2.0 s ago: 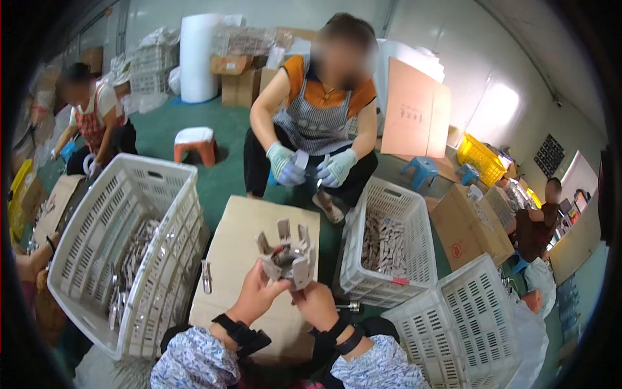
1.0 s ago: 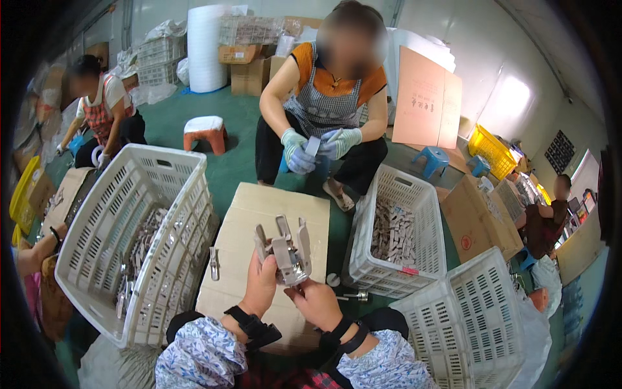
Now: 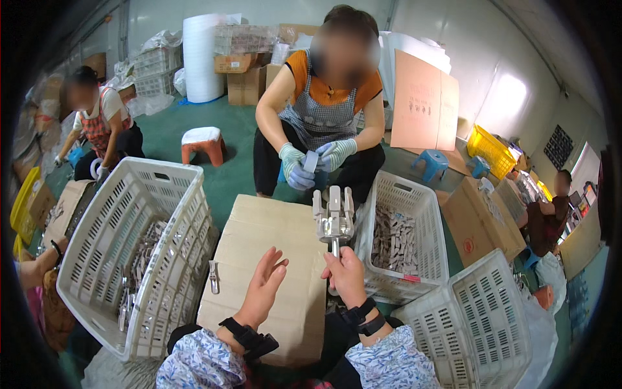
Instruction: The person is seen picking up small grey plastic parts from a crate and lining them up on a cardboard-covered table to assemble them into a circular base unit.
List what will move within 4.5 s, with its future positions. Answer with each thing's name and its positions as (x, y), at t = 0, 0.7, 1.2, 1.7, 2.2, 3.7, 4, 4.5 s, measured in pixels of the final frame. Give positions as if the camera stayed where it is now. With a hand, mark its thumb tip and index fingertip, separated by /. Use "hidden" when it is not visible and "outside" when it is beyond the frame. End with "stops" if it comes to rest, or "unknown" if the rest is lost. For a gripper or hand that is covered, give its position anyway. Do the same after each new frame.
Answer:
round metal base fitted with grey clips: (333, 220) (233, 263) hidden hidden hidden hidden hidden hidden
grey plastic clip: (214, 277) (214, 277) (214, 277) (233, 271) (247, 294) stops
left hand: (283, 267)/(274, 247) (234, 280)/(233, 266) (96, 302)/(93, 294) outside/(171, 382) (197, 304)/(185, 287) (233, 311)/(214, 297) unknown
right hand: (325, 254)/(328, 261) (278, 332)/(280, 322) (249, 332)/(237, 314) (235, 309)/(233, 283) (299, 302)/(300, 285) (241, 278)/(238, 271) (252, 277)/(247, 272) (276, 253)/(272, 249)

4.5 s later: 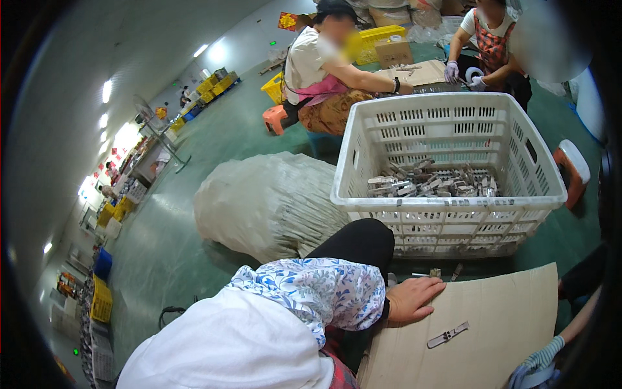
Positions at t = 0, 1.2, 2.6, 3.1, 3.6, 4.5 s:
left hand: (429, 310)/(442, 283) (446, 314)/(459, 290) (454, 283)/(456, 284) (437, 290)/(441, 288) (493, 254)/(496, 251) (427, 296)/(441, 300)
right hand: (498, 328)/(501, 321) (472, 340)/(482, 334) (387, 369)/(427, 372) (385, 363)/(427, 366) (398, 354)/(438, 357) (440, 367)/(472, 363)

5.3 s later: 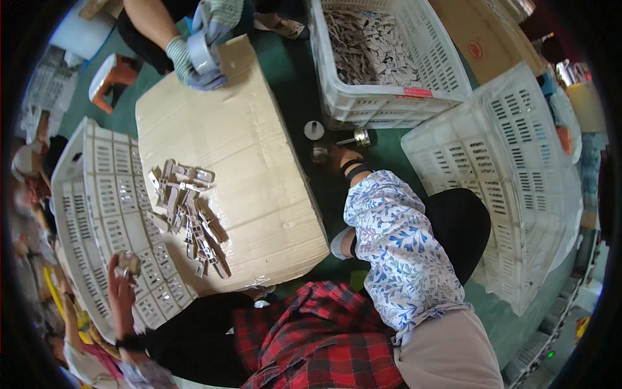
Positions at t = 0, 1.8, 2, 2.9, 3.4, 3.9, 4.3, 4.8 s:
handful of grey plastic clips: hidden hidden hidden (367, 89) (327, 67) (205, 173) hidden hidden
left hand: (122, 276)/(115, 254) (174, 254)/(178, 243) unknown
right hand: (330, 162)/(330, 151) (384, 148)/(389, 112) (356, 157)/(364, 127) (366, 107)/(373, 88) (315, 69)/(311, 60) (204, 181)/(207, 162) (209, 178)/(210, 145) (209, 174)/(209, 137)

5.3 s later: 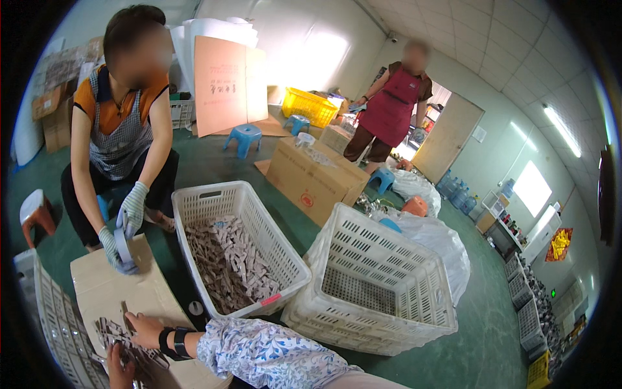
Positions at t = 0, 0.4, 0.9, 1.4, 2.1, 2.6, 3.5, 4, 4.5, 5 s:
round metal base with stem: hidden hidden hidden hidden (270, 333) (267, 333) (294, 308) (321, 280) (161, 301) (132, 313)
left hand: (130, 361)/(117, 342) (129, 361)/(116, 342) (129, 360)/(117, 343) (123, 367)/(112, 345) (138, 373)/(134, 357) outside/(248, 388) (279, 388)/(276, 379) (166, 372)/(161, 367) (107, 359)/(90, 353) (109, 341)/(94, 328)
right hand: (135, 339)/(128, 312) (138, 340)/(127, 312) (140, 340)/(127, 312) (142, 332)/(132, 306) (294, 334)/(291, 337) (269, 338)/(273, 341) (302, 359)/(298, 354) (329, 304)/(324, 291) (162, 339)/(160, 315) (140, 350)/(137, 326)

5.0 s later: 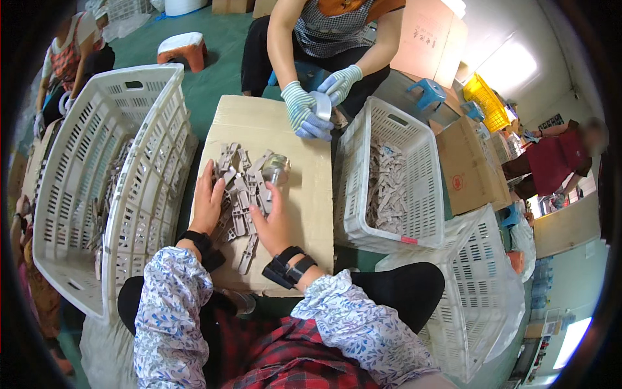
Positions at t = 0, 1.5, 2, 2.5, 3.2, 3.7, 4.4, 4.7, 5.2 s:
round metal base with stem: (276, 169) (250, 133) stops
strip of clear tape: hidden hidden (325, 137) (330, 203) (324, 199) (325, 199) hidden hidden hidden
left hand: (220, 180)/(210, 161) (216, 221)/(230, 207) (226, 211)/(236, 203) (283, 289)/(298, 281) (311, 295)/(324, 271) (314, 291)/(327, 267) (314, 291)/(325, 267) stops
right hand: (255, 206)/(270, 184) (270, 136)/(274, 130) (324, 147)/(322, 153) (334, 255)/(334, 261) (323, 265)/(321, 270) (336, 258)/(338, 260) (377, 235)/(386, 228) (391, 239)/(393, 224) (484, 376)/(477, 388)

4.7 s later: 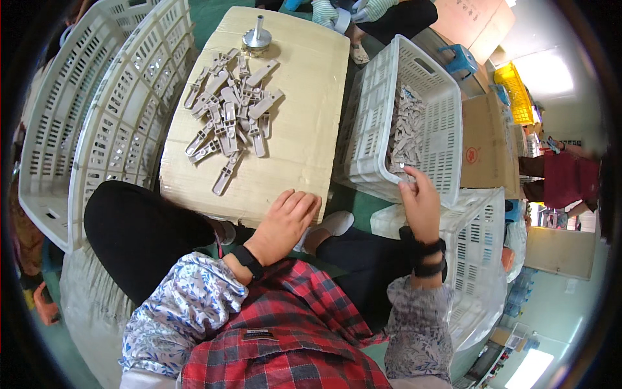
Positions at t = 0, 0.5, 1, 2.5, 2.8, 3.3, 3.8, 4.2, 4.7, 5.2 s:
grey plastic clip: (257, 139) (257, 139) (257, 139) (257, 139) (257, 139) (257, 139) (257, 139) (251, 148) (294, 152) (332, 156)
right hand: (399, 186)/(405, 170) outside (445, 358)/(427, 361) (339, 177)/(334, 174) (341, 177)/(336, 176) (338, 178)/(333, 177) (342, 178)/(340, 168) (264, 137)/(254, 125) (281, 164)/(276, 149) (343, 165)/(342, 153)

